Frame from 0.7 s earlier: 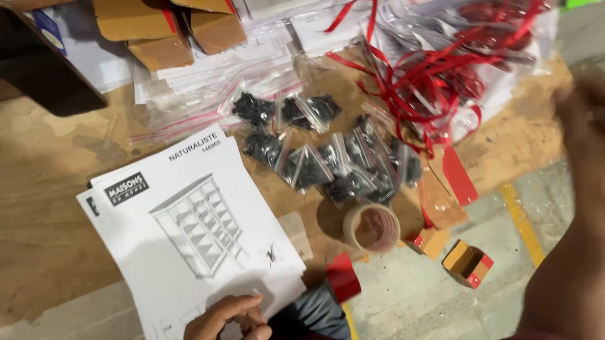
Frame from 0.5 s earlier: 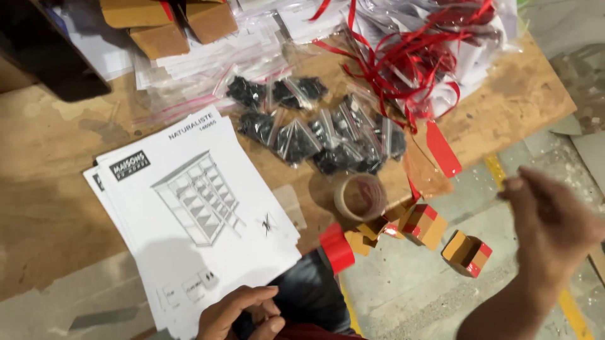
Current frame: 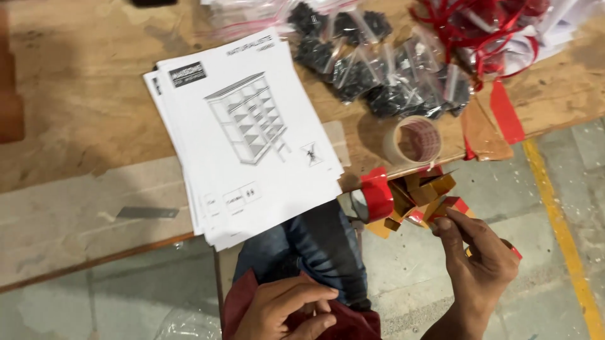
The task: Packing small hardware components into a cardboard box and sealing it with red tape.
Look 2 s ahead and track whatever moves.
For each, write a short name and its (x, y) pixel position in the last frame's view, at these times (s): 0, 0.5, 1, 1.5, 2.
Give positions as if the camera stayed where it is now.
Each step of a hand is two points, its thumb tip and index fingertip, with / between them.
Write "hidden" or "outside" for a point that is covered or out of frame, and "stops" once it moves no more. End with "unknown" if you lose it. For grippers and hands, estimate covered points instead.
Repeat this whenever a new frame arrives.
white assembly instruction booklet: (250, 135) (250, 135) (276, 133) (273, 133) (317, 124)
left hand: (333, 316)/(333, 290) (283, 259)/(282, 243) (211, 94)/(176, 67) (200, 76)/(196, 69) (226, 157)/(218, 175)
right hand: (441, 221)/(451, 208) (350, 194)/(359, 174) (308, 181)/(328, 146) (312, 181)/(330, 148) (341, 150)/(422, 105)

